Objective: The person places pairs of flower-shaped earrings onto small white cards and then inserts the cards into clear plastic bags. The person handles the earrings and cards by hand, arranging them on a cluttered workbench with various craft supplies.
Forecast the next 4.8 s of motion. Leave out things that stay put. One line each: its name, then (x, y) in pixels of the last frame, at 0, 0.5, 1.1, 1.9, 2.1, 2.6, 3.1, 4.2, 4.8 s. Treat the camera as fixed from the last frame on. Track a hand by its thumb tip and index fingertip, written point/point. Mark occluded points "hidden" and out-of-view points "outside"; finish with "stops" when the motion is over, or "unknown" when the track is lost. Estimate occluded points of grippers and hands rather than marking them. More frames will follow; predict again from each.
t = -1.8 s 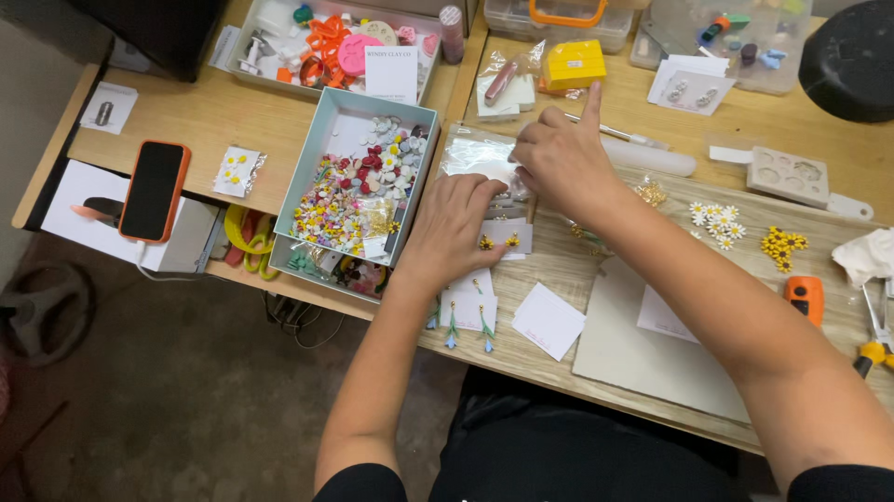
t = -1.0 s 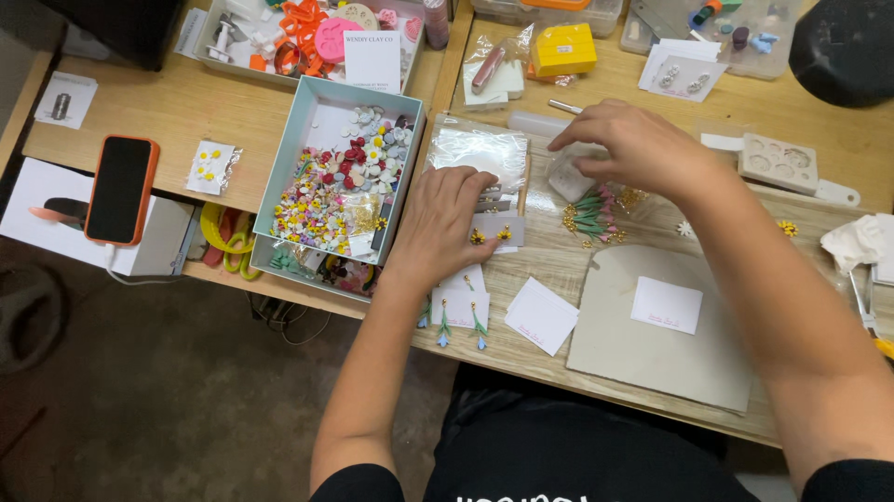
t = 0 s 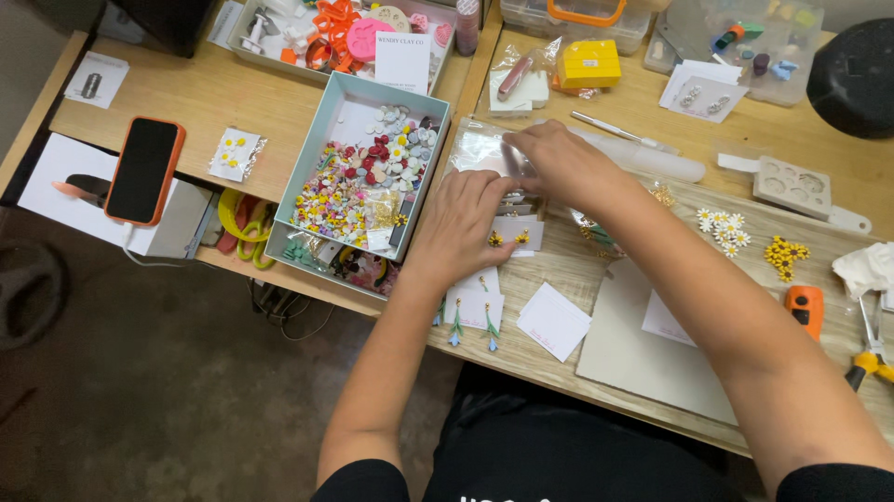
stack of clear plastic bags: (483, 151) (490, 154) (491, 153) (844, 259) (851, 304) (836, 357) (778, 339) (763, 349) (728, 352)
left hand: (510, 243)/(512, 183) (510, 244)/(512, 183) (510, 247)/(512, 185) (532, 249)/(546, 176) (541, 261)/(554, 172) (659, 295)/(687, 220) (725, 384)/(755, 345) (725, 359)/(738, 329) (696, 356)/(703, 335)
right hand: (519, 183)/(508, 141) (511, 185)/(508, 132) (527, 159)/(518, 134) (821, 275)/(843, 240) (818, 318)/(856, 279) (807, 361)/(841, 334) (762, 354)/(791, 324) (776, 343)/(788, 353) (727, 305)/(739, 293)

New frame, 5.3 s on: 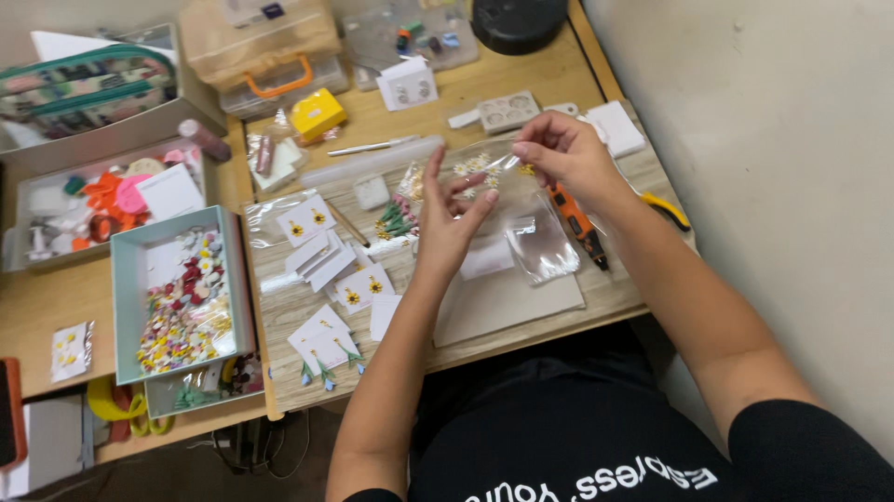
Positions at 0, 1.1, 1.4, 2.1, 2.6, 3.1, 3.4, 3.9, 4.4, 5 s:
single clear plastic bag: (482, 167) (457, 186) (457, 180) (469, 201) (467, 191) (464, 183) (431, 187) (333, 194) (324, 203) (357, 188)
white card with sunflower earrings: (365, 289) (365, 289) (365, 289) (365, 289) (365, 289) (365, 289) (365, 289) (365, 289) (364, 290) (389, 253)
left hand: (492, 195)/(437, 151) (462, 192)/(453, 204) (469, 198)/(458, 179) (460, 194)/(454, 200) (459, 197)/(456, 193) (454, 194)/(451, 194) (404, 188)/(401, 188) (317, 194)/(318, 195) (306, 201)/(310, 201) (341, 193)/(342, 194)
right hand: (514, 150)/(518, 138) (470, 182)/(468, 184) (479, 178)/(473, 181) (475, 200)/(473, 195) (474, 184)/(469, 173) (474, 186)/(469, 169) (465, 162)/(451, 165) (393, 271)/(380, 250) (385, 274)/(369, 254) (419, 230)/(412, 221)

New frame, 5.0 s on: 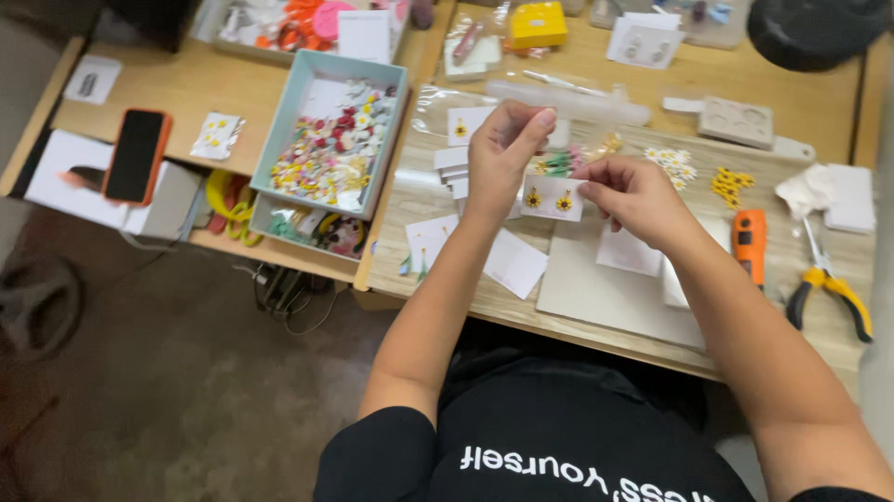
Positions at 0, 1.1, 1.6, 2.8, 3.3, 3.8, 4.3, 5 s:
single clear plastic bag: (566, 119) (666, 165) (667, 179) (656, 186) (661, 186) (678, 187) (682, 198) (673, 197)
white card with sunflower earrings: (552, 198) (642, 233) stops
left hand: (550, 115)/(545, 117) (643, 160)/(639, 154) (668, 181)/(668, 174) (661, 182)/(654, 177) (656, 175)/(649, 176) (662, 174)/(667, 139) (664, 192)/(666, 178) (665, 197)/(676, 191)
right hand: (583, 191)/(578, 179) (700, 167)/(704, 158) (677, 184)/(680, 183) (661, 184)/(668, 174) (660, 192)/(682, 163) (706, 206)/(690, 214) (711, 195)/(711, 182) (685, 189)/(687, 192)

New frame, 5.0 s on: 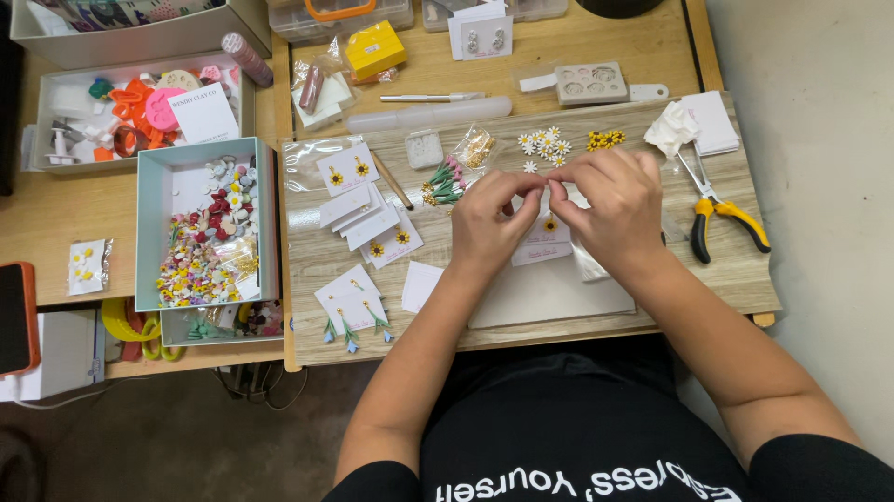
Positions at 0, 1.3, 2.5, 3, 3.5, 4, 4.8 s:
single clear plastic bag: (545, 188) (545, 188) (547, 185) (546, 183) (538, 184) (540, 184) (526, 188)
left hand: (539, 190)/(545, 181) (538, 189)/(545, 175) (541, 187)/(545, 176) (524, 176)/(529, 163) (515, 174)/(519, 163) (519, 173)/(521, 164) (503, 173)/(508, 164)
right hand: (552, 177)/(554, 180) (552, 171)/(559, 173) (563, 160)/(568, 168) (598, 146)/(602, 149) (632, 151)/(635, 155) (646, 153)/(649, 156) (725, 133)/(723, 134)

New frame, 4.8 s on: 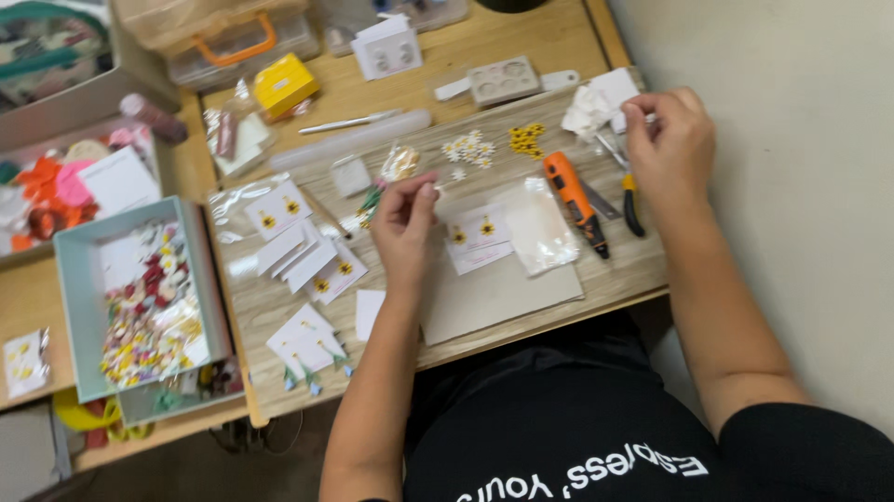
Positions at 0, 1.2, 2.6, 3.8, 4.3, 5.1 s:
single clear plastic bag: (454, 198) (457, 200) (462, 202) (467, 197) (466, 190) (478, 194)
left hand: (427, 188)/(431, 178) (433, 189)/(439, 182) (441, 191)/(444, 185) (448, 193)/(444, 174) (453, 190)/(428, 163) (473, 208)/(472, 212)
right hand: (632, 109)/(631, 111) (651, 102)/(656, 69) (682, 121)/(651, 127) (587, 137)/(584, 117) (491, 191)/(479, 139) (523, 165)/(481, 199)

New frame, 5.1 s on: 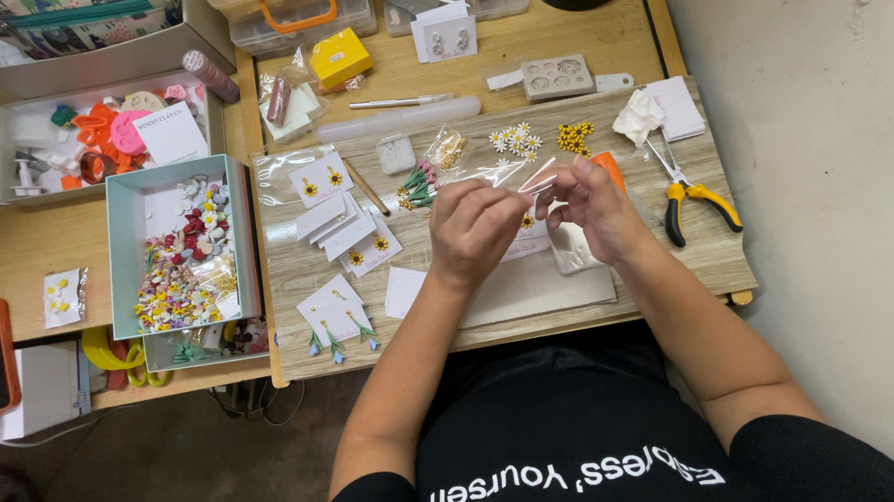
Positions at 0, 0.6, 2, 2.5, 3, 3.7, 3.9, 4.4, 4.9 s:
single clear plastic bag: (528, 184) (529, 190) (523, 207) (522, 203) (504, 182) (482, 186) (481, 186) (498, 194) (502, 195)
white card with sunflower earrings: (525, 223) (525, 223) (525, 223) (525, 223) (525, 223) (519, 225) (545, 196) (557, 166) (546, 185)
left hand: (524, 196)/(524, 200) (541, 214)/(521, 152) (550, 223)/(527, 163) (539, 214)/(518, 161) (513, 192)/(479, 139) (507, 197)/(475, 146) (507, 199)/(474, 145) (509, 204)/(493, 156) (515, 213)/(505, 157)
right hand: (577, 161)/(527, 191) (534, 200)/(538, 193) (521, 211)/(515, 194) (529, 195)/(521, 180) (534, 192)/(529, 171) (540, 224)/(535, 204) (568, 199)/(558, 181) (582, 166)/(578, 149) (567, 177)/(562, 159)

